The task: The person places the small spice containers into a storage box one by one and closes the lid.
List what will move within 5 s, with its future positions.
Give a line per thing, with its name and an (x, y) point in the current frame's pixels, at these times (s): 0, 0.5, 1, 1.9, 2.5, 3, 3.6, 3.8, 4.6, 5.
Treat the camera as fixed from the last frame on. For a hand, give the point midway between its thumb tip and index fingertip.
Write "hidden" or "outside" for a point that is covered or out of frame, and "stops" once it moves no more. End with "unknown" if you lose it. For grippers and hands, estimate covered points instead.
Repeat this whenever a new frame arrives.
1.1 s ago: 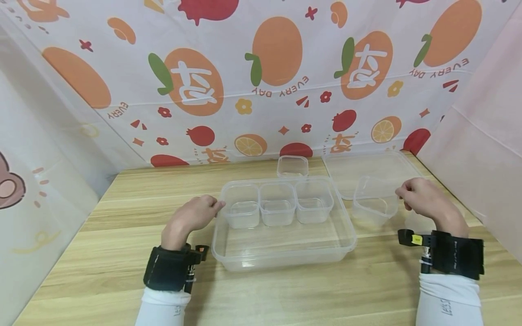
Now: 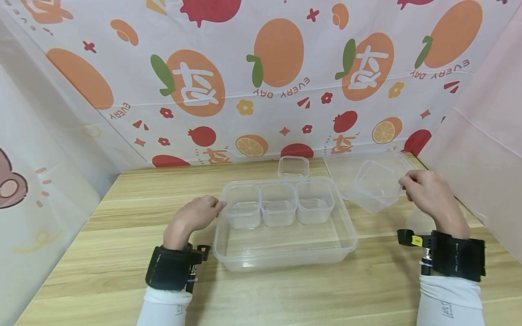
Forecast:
small clear plastic container: (377, 186) (373, 184) (367, 182) (349, 191) (340, 197) (331, 200) (322, 204) (317, 204) (284, 207) (284, 208)
right hand: (390, 183) (387, 180) (385, 179) (363, 185) (353, 188) (343, 190) (336, 193) (330, 194) (298, 195) (296, 195)

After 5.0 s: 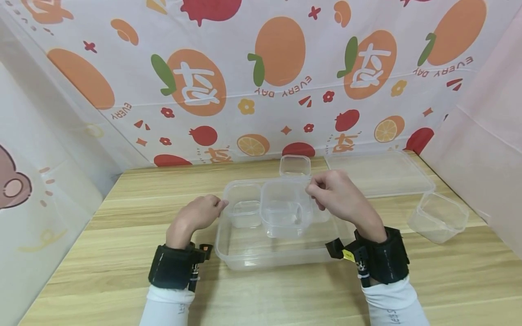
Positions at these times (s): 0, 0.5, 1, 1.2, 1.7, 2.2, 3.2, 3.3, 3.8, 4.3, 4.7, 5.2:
small clear plastic container: (286, 207) (273, 213) (266, 217) (264, 218) (258, 222) (252, 225) (247, 228) (247, 229) (246, 232) (245, 236) stops
right hand: (299, 195) (284, 200) (277, 205) (275, 206) (269, 210) (267, 212) (263, 215) (263, 215) (262, 217) (259, 222) stops

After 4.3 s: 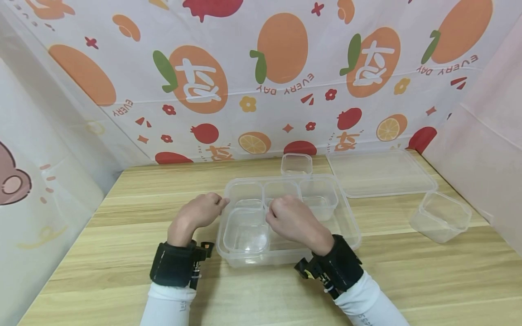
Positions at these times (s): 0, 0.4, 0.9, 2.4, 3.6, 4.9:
right hand: (260, 220) (260, 222) (258, 223) (275, 206) (309, 186) (353, 178)

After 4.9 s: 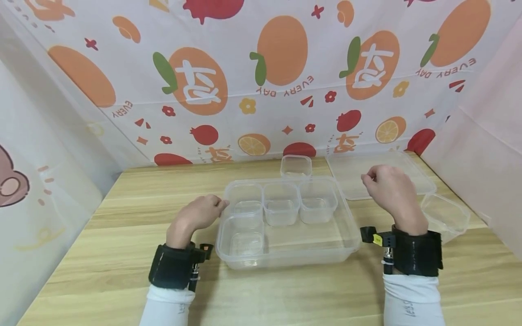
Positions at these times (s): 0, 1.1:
right hand: (353, 180) (387, 182)

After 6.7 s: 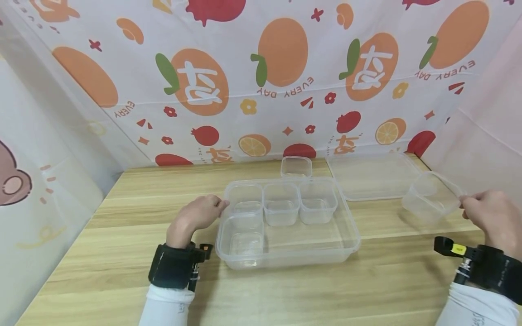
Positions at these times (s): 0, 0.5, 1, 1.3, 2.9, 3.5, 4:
small clear plastic container: (431, 198) (426, 191) (422, 189) (420, 185) (400, 181) (388, 181) (380, 181)
right hand: (455, 204) (449, 199) (443, 195) (439, 190) (414, 183) (402, 178) (394, 177)

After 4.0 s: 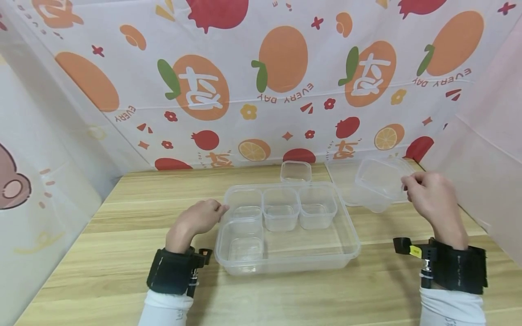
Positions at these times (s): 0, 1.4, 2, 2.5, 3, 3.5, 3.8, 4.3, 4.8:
small clear plastic container: (379, 186) (353, 188) (343, 191) (333, 195) (325, 199) (316, 205) (310, 211) (303, 217) (296, 224)
right hand: (393, 182) (367, 183) (355, 185) (345, 188) (335, 192) (326, 197) (318, 202) (310, 210) (304, 216)

